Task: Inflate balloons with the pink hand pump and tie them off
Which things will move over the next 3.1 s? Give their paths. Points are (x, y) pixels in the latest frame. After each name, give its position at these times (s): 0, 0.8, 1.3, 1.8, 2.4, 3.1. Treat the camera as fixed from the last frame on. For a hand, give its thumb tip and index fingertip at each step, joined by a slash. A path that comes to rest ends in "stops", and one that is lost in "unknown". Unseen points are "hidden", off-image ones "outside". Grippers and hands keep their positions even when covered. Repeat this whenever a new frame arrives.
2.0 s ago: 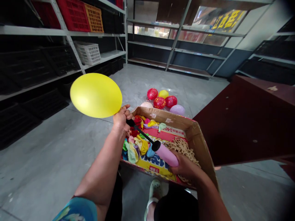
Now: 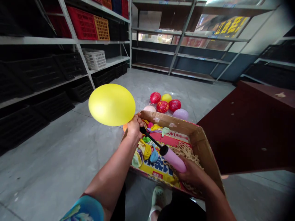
yellow balloon: (112, 105) (104, 102) (125, 104) (103, 101) (116, 102) (130, 108)
pink hand pump: (173, 158) (174, 159) (161, 151) (171, 158) (164, 155) (164, 154)
left hand: (140, 115)/(140, 114) (134, 113)/(133, 112) (146, 119)/(146, 119) (134, 114)/(133, 112) (141, 116)/(141, 116) (148, 123)/(148, 123)
right hand: (179, 173)/(172, 161) (180, 173)/(173, 161) (167, 165)/(164, 155) (179, 172)/(173, 163) (171, 169)/(167, 162) (169, 168)/(167, 160)

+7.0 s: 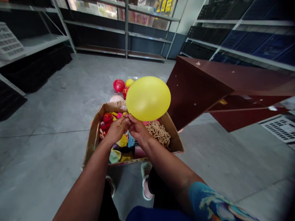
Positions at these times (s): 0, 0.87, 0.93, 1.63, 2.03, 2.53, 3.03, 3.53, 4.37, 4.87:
yellow balloon: (148, 98) (115, 94) (116, 94) (122, 104) (124, 104) (120, 104) (126, 103) (120, 106) (127, 94) (126, 100)
tan rubber band: hidden hidden (155, 130) (125, 123) (121, 121) (114, 118) (106, 114) (118, 120) (114, 120) (116, 121)
left hand: (131, 120)/(129, 125) (114, 115)/(116, 117) (114, 114)/(116, 117) (125, 117)/(126, 120) (125, 117)/(125, 121) (124, 118)/(124, 124) (125, 123)/(121, 126) (121, 120)/(120, 120) (117, 119)/(114, 121) (113, 118)/(114, 126)
right hand: (128, 115)/(129, 115) (157, 133)/(156, 134) (156, 132)/(156, 132) (128, 123)/(127, 126) (125, 123)/(124, 123) (127, 121)/(127, 121) (108, 112)/(108, 110) (121, 128)/(123, 129) (113, 123)/(115, 121) (114, 124)/(120, 124)

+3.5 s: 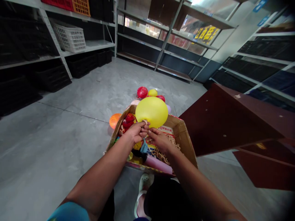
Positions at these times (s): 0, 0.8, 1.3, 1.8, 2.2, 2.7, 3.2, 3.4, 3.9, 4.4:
yellow balloon: (152, 112) (162, 104) (158, 108) (150, 110) (146, 113) (141, 113) (143, 109) stops
left hand: (148, 124)/(148, 124) (145, 122)/(143, 123) (141, 120)/(140, 126) unknown
right hand: (147, 131)/(147, 132) (141, 124)/(142, 122) (142, 125)/(145, 127) (146, 127)/(145, 127) (145, 123)/(146, 123) (147, 122)/(149, 125) (148, 120)/(149, 125) (147, 121)/(148, 123) (147, 122)/(147, 122) (149, 123)/(150, 124)

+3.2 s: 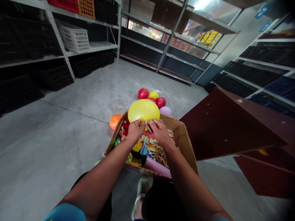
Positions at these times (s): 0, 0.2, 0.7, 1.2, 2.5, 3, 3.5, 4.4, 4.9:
yellow balloon: (144, 111) (144, 112) (144, 112) (144, 111) (148, 116) (154, 95) (164, 95) (150, 108) (150, 108)
red printed balloon: hidden hidden hidden hidden hidden hidden hidden (144, 118) (151, 128)
tan rubber band: (147, 125) (147, 125) (147, 125) (148, 125) (154, 125) (171, 108) hidden hidden hidden
left hand: (145, 122)/(144, 128) (145, 122)/(145, 127) (146, 121)/(145, 128) (146, 121)/(146, 127) (149, 130)/(151, 130) (132, 110)/(135, 113) (118, 106)/(122, 107) (126, 111)/(130, 111) (149, 123)/(148, 124)
right hand: (149, 122)/(149, 127) (147, 123)/(149, 125) (147, 124)/(147, 124) (150, 124)/(151, 126) (157, 122)/(156, 121) (178, 106)/(180, 105) (168, 106)/(171, 104) (148, 116)/(146, 118) (155, 124)/(155, 128)

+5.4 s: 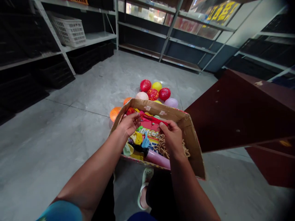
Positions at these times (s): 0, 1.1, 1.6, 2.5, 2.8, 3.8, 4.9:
pink hand pump: (157, 158) (155, 157) (163, 151) (151, 148) (149, 150) (145, 147) (145, 138)
red printed balloon: (151, 119) (122, 112) (111, 108) (115, 112) (114, 113) (117, 112) (111, 98)
left hand: (139, 115)/(138, 114) (134, 106)/(134, 104) (123, 104)/(123, 99) (126, 103)/(129, 105) (124, 100)/(129, 106) (128, 103)/(125, 114) (128, 110)/(125, 109)
right hand: (160, 123)/(161, 123) (160, 162)/(157, 158) (163, 156)/(158, 145) (151, 151)/(150, 143) (148, 152)/(146, 145) (143, 146)/(142, 140) (146, 150)/(148, 141)

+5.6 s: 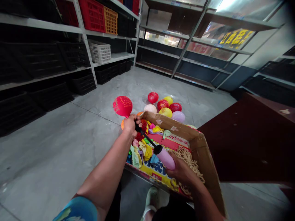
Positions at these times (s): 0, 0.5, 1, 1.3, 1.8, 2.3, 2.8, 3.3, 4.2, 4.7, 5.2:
pink hand pump: (165, 157) (156, 149) (162, 156) (159, 153) (168, 160) (159, 153) (170, 160) (160, 154) (161, 153) (170, 160) (160, 155)
red printed balloon: (123, 106) (130, 106) (127, 108) (133, 110) (123, 104) (133, 108) (121, 104) (135, 111) (134, 110) (120, 106) (131, 109)
left hand: (137, 118)/(134, 117) (144, 120)/(139, 120) (143, 122)/(139, 123) (148, 125)/(143, 126) (139, 119)/(135, 120) (147, 125)/(144, 126) (139, 120)/(136, 121) (150, 128)/(148, 129) (149, 126)/(145, 128) (140, 121)/(136, 122) (148, 126)/(144, 128)
right hand: (167, 169)/(164, 160) (159, 164)/(159, 155) (165, 169)/(163, 158) (162, 168)/(161, 157) (173, 176)/(169, 164) (161, 167)/(161, 158) (175, 176)/(170, 166) (162, 167)/(162, 158) (164, 167)/(163, 159) (175, 176)/(169, 164) (163, 169)/(162, 160)

